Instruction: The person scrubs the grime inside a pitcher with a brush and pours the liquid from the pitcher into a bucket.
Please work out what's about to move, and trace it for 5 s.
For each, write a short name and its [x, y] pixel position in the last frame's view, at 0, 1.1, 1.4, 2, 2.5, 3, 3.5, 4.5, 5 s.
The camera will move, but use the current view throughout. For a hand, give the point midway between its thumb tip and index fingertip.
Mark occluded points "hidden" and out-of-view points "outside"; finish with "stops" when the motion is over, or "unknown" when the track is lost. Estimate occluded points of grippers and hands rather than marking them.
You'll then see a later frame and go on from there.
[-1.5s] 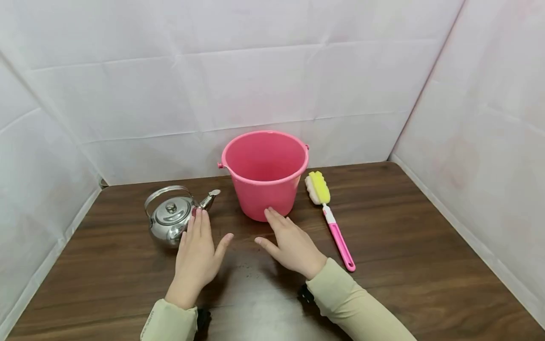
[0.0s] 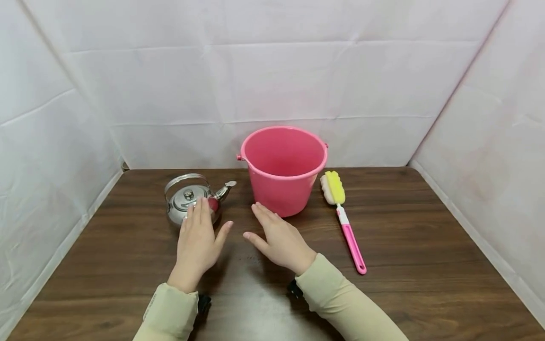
left hand: [222, 210] [209, 205] [205, 204] [201, 203] [196, 203] [192, 202] [183, 199] [176, 193] [175, 191]
right hand: [252, 219] [234, 216] [232, 216] [226, 216] [222, 215] [220, 213] [217, 211] [210, 209] [206, 208]

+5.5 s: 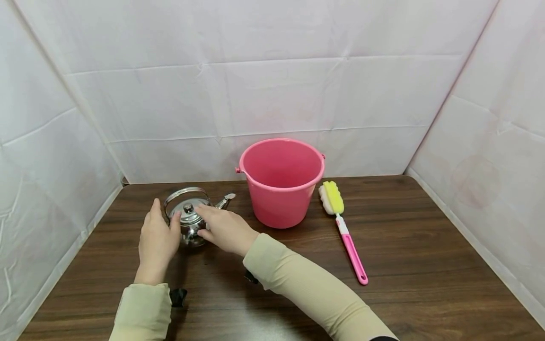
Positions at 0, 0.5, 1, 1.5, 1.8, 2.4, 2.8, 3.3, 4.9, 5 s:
right hand: [201, 218] [199, 217] [196, 215] [195, 211] [194, 211] [193, 210] [190, 207] stops

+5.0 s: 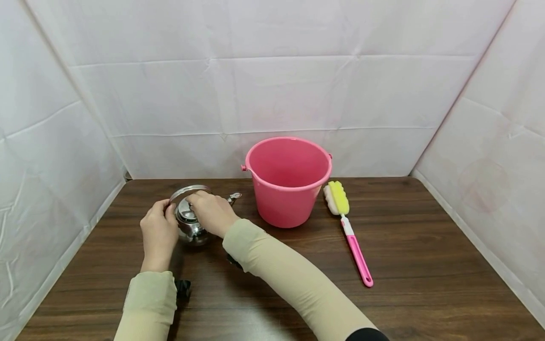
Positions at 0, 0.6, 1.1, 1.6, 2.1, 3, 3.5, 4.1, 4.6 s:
small round steel teapot lid: [192, 208] [195, 209] [195, 209] [196, 211] [197, 212] [202, 213] [202, 213] [205, 215] [209, 217]
right hand: [196, 201] [198, 203] [199, 204] [200, 205] [201, 206] [206, 207] [206, 208] [208, 209] [211, 212]

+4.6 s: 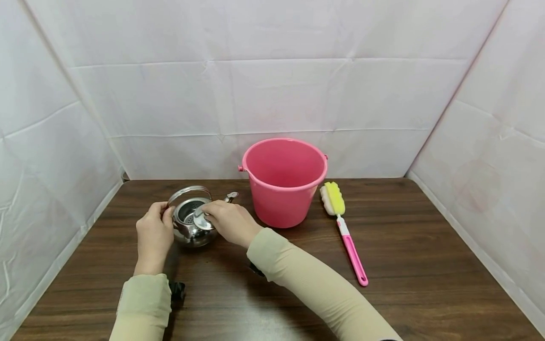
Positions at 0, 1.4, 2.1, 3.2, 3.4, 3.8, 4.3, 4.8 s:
small round steel teapot lid: [206, 217] [216, 220] [222, 221] [230, 227] [232, 230] [237, 232] [241, 234] [245, 233]
right hand: [208, 212] [218, 214] [224, 215] [232, 222] [234, 225] [239, 227] [242, 228] [247, 228]

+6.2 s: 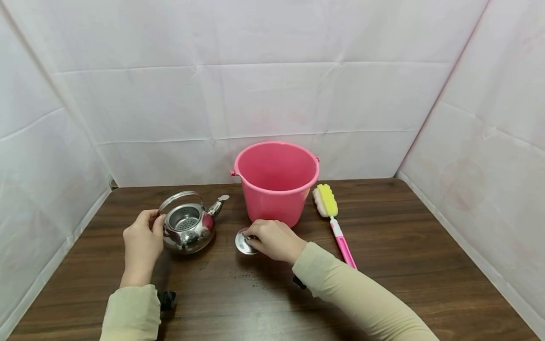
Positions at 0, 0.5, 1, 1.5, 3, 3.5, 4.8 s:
small round steel teapot lid: [248, 242] [249, 243] [252, 243] [256, 243] [268, 245] [273, 245] [285, 246]
right hand: [249, 236] [251, 237] [254, 238] [258, 238] [268, 240] [273, 240] [285, 241]

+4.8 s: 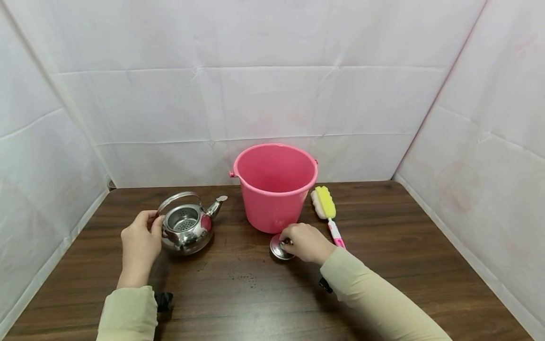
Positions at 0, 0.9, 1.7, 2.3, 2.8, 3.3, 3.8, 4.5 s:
right hand: [283, 242] [290, 244] [289, 246] [280, 241] [275, 238] [271, 237] [269, 239] [264, 239]

